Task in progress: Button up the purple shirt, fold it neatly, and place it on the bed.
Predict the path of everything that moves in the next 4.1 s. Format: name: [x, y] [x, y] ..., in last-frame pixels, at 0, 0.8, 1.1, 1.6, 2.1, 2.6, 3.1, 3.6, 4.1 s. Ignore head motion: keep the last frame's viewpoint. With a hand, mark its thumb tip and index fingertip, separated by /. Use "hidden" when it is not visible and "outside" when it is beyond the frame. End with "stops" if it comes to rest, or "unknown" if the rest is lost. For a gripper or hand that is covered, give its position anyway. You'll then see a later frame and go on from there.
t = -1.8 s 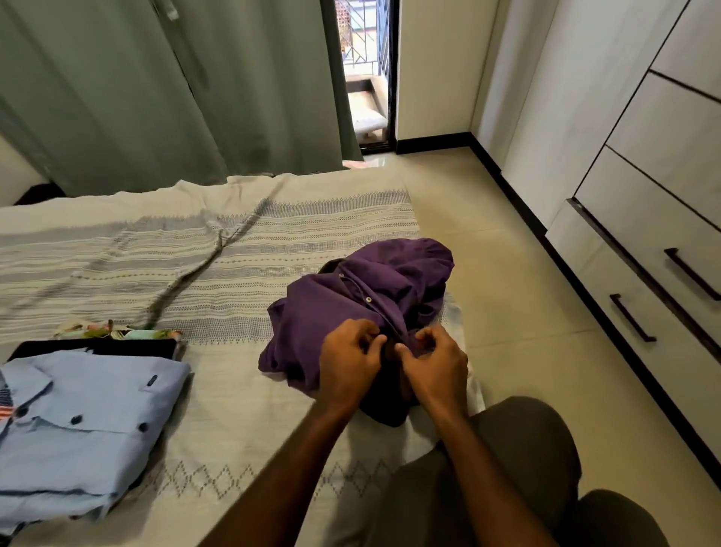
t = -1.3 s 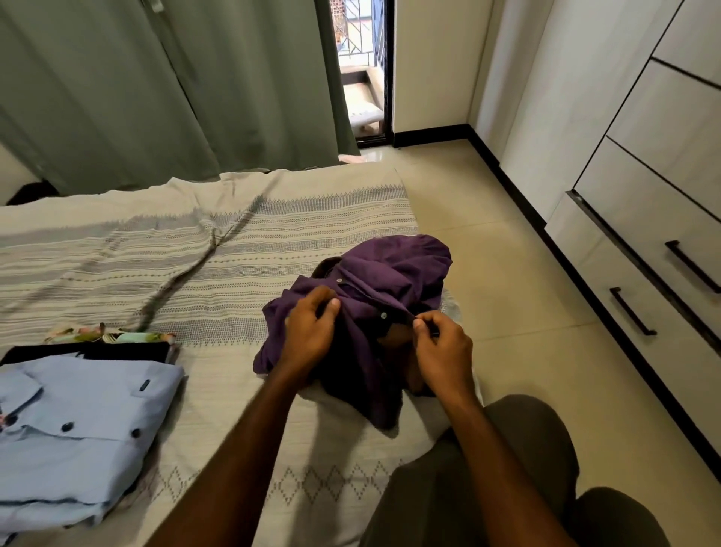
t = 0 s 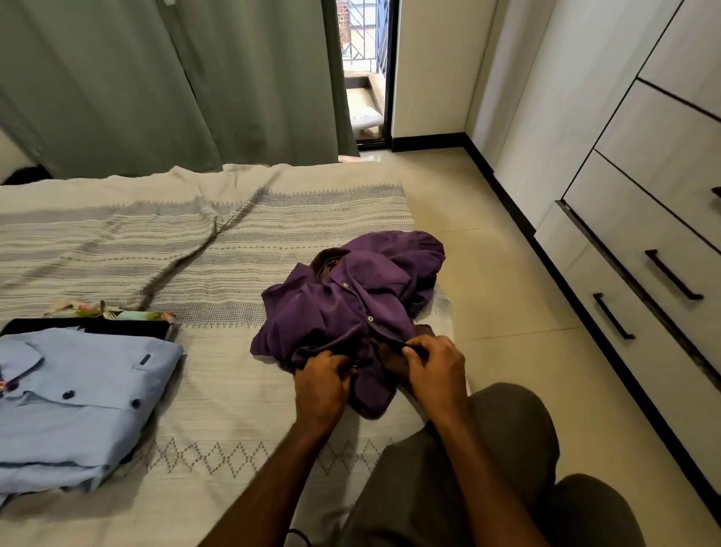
left hand: [357, 369]/[355, 365] [368, 357]/[370, 358] [374, 355]/[376, 357] [374, 358]/[376, 360] [375, 362]/[383, 368] [378, 361]/[382, 381] [379, 358]/[384, 377] [348, 314]/[357, 323] [371, 356]/[366, 362]
right hand: [407, 347]/[408, 344] [387, 356]/[391, 353] [383, 361]/[385, 356] [386, 367]/[384, 356] [379, 371]/[384, 362] [387, 367]/[386, 360] [388, 364]/[386, 361] [384, 369]/[387, 361] [400, 360]/[398, 364]

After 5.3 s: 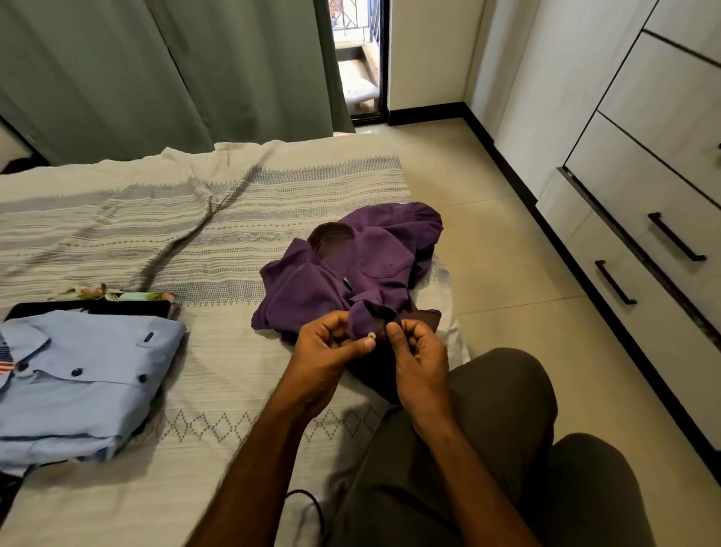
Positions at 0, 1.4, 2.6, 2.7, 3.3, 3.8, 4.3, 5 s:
purple button-up shirt: [354, 284] [358, 285] [358, 285] [358, 286] [357, 288] [357, 291] [357, 297] [325, 199]
left hand: [373, 342]/[372, 321] [384, 326]/[387, 331] [376, 323]/[385, 335] [378, 324]/[390, 342] [387, 336]/[384, 335] [348, 281]/[339, 272] [341, 288]/[329, 305] outside/[329, 17]
right hand: [391, 323]/[387, 328] [393, 331]/[391, 320] [387, 335]/[389, 327] [388, 336]/[388, 328] [396, 341]/[392, 331] [375, 279]/[375, 279] [346, 240]/[360, 231] [366, 17]/outside

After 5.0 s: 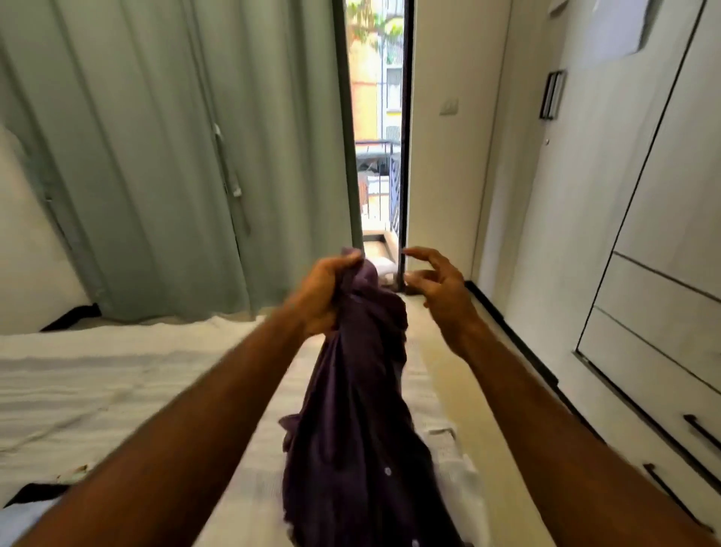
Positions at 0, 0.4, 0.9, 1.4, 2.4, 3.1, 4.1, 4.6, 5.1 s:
purple button-up shirt: [360, 412] [353, 333] [361, 381] [359, 312] [355, 261] [368, 287] [300, 282] [215, 341] outside
left hand: [368, 266]/[375, 276] [331, 114]/[346, 137] [261, 234]/[274, 226] [298, 150]/[282, 128] outside/[165, 6] [186, 72]/[168, 65] outside unknown
right hand: [402, 276]/[399, 254] [406, 194]/[363, 201] [453, 121]/[433, 159] [474, 113]/[472, 53] outside outside/[542, 32] [538, 4]/outside unknown

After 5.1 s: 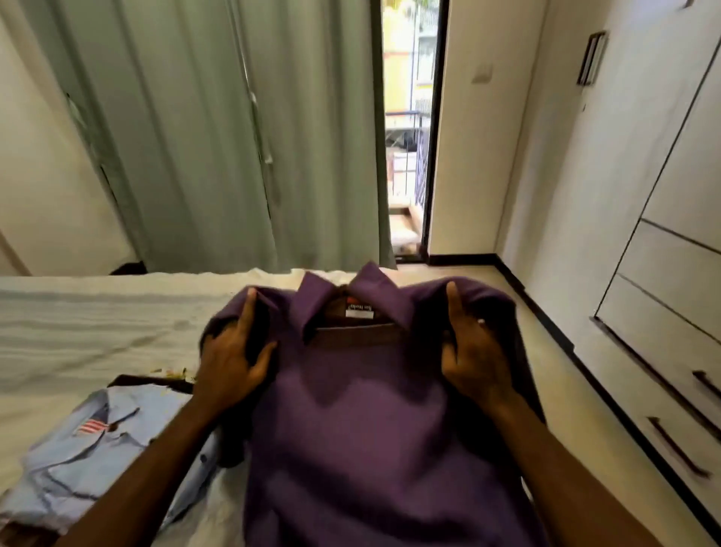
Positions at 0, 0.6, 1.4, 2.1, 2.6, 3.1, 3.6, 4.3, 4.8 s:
purple button-up shirt: [370, 423] [365, 403] [362, 386] [378, 392] [382, 402] [380, 422] [385, 428] [372, 477] [368, 489]
left hand: [275, 344]/[250, 288] [315, 334]/[297, 301] [323, 313]/[324, 316] [378, 348]/[369, 331] [381, 358]/[370, 333] [337, 397]/[324, 378] [293, 479]/[253, 485] [260, 545]/outside outside
right hand: [449, 336]/[457, 276] [420, 335]/[420, 307] [394, 312]/[396, 316] [449, 335]/[460, 354] [477, 340]/[483, 345] [465, 394]/[478, 417] [455, 448]/[476, 449] outside outside/[550, 541]

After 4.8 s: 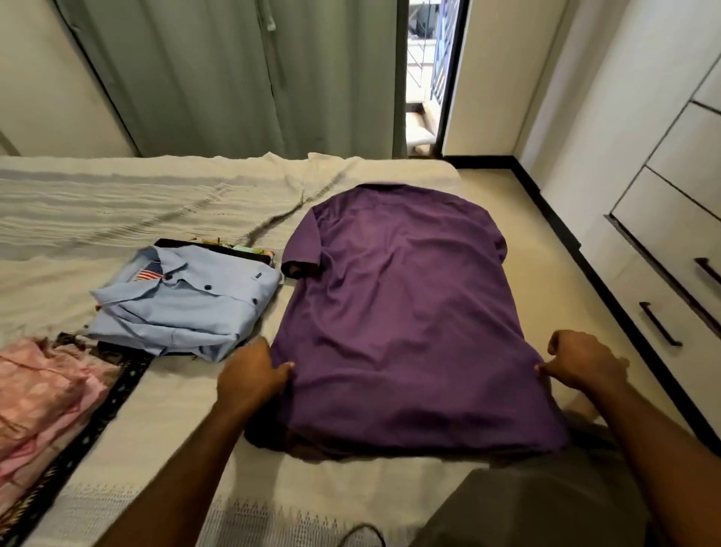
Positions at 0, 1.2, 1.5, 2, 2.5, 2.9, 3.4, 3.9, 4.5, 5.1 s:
purple button-up shirt: [406, 321] [400, 273] [391, 266] [395, 267] [393, 270] [412, 298] [409, 307] [414, 292] [425, 268] [433, 279]
left hand: [292, 365]/[265, 364] [271, 233]/[245, 234] [215, 201]/[219, 209] [278, 189]/[277, 197] [340, 269]/[331, 269] [387, 311]/[367, 305] [358, 333]/[349, 339] [390, 264]/[378, 251] [391, 274]/[388, 238] [529, 294]/[493, 303]
right hand: [533, 371]/[557, 360] [325, 276]/[331, 261] [292, 293]/[287, 260] [297, 203]/[304, 208] [376, 193]/[368, 188] [424, 223]/[448, 230] [429, 224]/[429, 227] [442, 225]/[457, 226] [378, 229]/[373, 191] [514, 266]/[512, 278]

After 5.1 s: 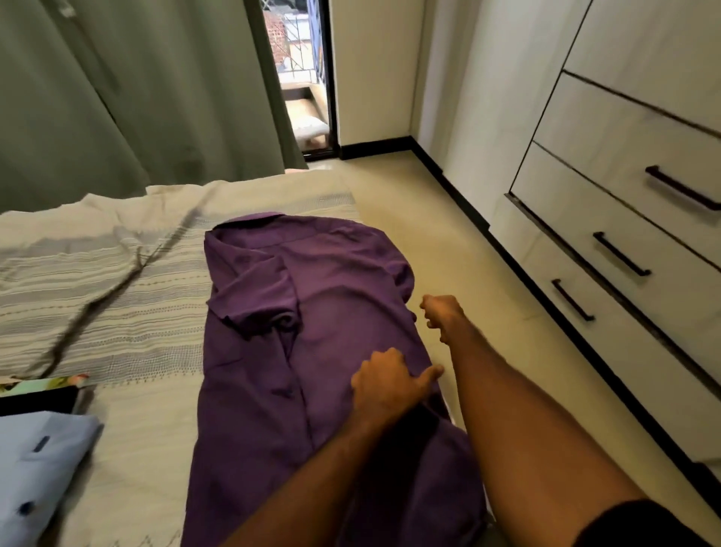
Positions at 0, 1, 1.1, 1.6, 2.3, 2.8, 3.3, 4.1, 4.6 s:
purple button-up shirt: [321, 367] [311, 376] [297, 379] [276, 383] [266, 449] [243, 482] [243, 479] [255, 373] [251, 368]
left hand: [442, 364]/[403, 380] [369, 386]/[368, 381] [331, 394]/[326, 387] [295, 427]/[267, 405] [262, 459]/[262, 447] outside outside [207, 478]/[193, 482] [260, 439]/[245, 444]
right hand: [423, 302]/[424, 313] [363, 223]/[360, 221] [319, 221]/[319, 219] [276, 258]/[274, 257] outside/[329, 532] outside outside [308, 468]/[344, 387] [297, 474]/[287, 456]

